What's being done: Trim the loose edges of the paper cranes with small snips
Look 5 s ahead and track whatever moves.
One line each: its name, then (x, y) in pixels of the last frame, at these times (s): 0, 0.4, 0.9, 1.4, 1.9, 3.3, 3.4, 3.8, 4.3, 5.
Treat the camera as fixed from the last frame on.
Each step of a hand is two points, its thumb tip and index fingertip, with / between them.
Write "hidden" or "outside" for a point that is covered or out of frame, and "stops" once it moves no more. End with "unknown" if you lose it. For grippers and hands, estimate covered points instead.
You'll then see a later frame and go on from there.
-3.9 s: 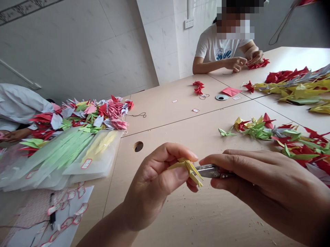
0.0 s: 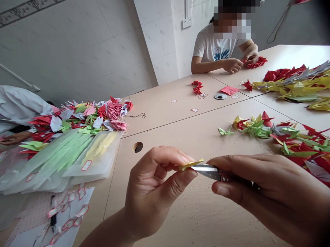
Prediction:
yellow paper crane: (190, 165) (187, 164) (189, 162) (194, 167) (198, 168) (200, 166) (200, 166) (198, 163) (198, 166) (199, 170)
small metal snips: (210, 172) (212, 169) (212, 176) (216, 170) (217, 170) (219, 167) (218, 166) (218, 159) (216, 165) (217, 169)
left hand: (210, 179)/(197, 170) (202, 172)/(194, 167) (197, 166)/(192, 162) (191, 164)/(196, 158) (196, 161)/(200, 159) (199, 165)/(200, 160) (199, 165)/(199, 158) (197, 163)/(195, 160) (198, 163)/(199, 160) (196, 167)/(200, 164)
right hand: (203, 196)/(206, 182) (209, 175)/(215, 192) (208, 186)/(209, 193) (215, 175)/(216, 181) (221, 174)/(217, 181) (225, 170)/(214, 171) (225, 168)/(214, 170) (223, 161)/(213, 166) (215, 167)/(213, 173) (219, 171)/(213, 176)

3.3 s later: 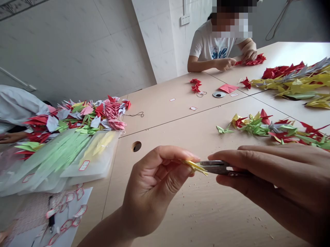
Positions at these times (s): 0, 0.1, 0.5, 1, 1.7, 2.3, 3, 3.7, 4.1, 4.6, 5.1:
small metal snips: (216, 167) (215, 166) (215, 159) (213, 165) (214, 168) (214, 169) (213, 168) (213, 169) (214, 166) (217, 167) (218, 167)
left hand: (195, 165)/(196, 160) (195, 164)/(195, 158) (193, 163)/(190, 160) (195, 163)/(194, 160) (192, 167)/(195, 164) (197, 172)/(204, 168) (191, 167)/(196, 165) (192, 167)/(197, 164) (196, 166)/(197, 164) (191, 165)/(198, 163) (188, 163)/(195, 160)
right hand: (222, 170)/(210, 171) (222, 167)/(210, 170) (220, 161)/(210, 166) (212, 167)/(210, 172) (216, 171)/(210, 176) (220, 178)/(214, 181) (216, 178)/(214, 181) (216, 172)/(211, 180) (214, 174)/(215, 183) (218, 167)/(220, 181) (217, 168)/(221, 183)

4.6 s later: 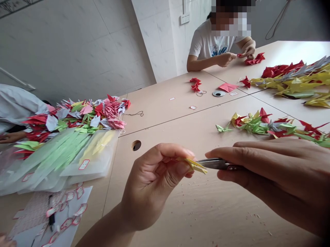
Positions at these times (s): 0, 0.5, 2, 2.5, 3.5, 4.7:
yellow paper crane: (196, 165) (197, 165) (199, 169) (195, 169) (193, 172) (196, 169)
small metal snips: (216, 163) (216, 164) (217, 167) (214, 167) stops
left hand: (189, 162)/(196, 159) (187, 160)/(194, 157) (198, 159)/(201, 162) (195, 158)/(198, 162) (193, 162)/(195, 163) (199, 167)/(199, 161)
right hand: (217, 164)/(218, 177) (216, 165)/(219, 180) (219, 166)/(216, 178) (217, 164)/(205, 173) (207, 175)/(195, 182) (212, 167)/(205, 173)

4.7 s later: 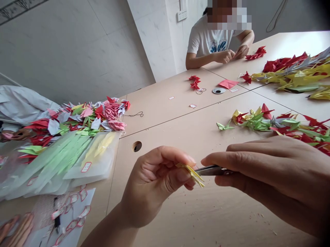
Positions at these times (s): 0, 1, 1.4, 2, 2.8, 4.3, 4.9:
yellow paper crane: (193, 174) (189, 174) (193, 179) (194, 178) (195, 181) (198, 179) (196, 178)
left hand: (197, 171)/(196, 166) (192, 174)/(193, 168) (196, 176)/(192, 168) (195, 177)/(189, 169) (210, 185)/(190, 170) (199, 177)/(186, 175) (192, 171)/(187, 174)
right hand: (211, 171)/(204, 176) (208, 177)/(204, 181) (214, 180)/(209, 185) (215, 179)/(217, 190) (212, 184)/(206, 190) (216, 180)/(203, 186) (217, 181)/(209, 188)

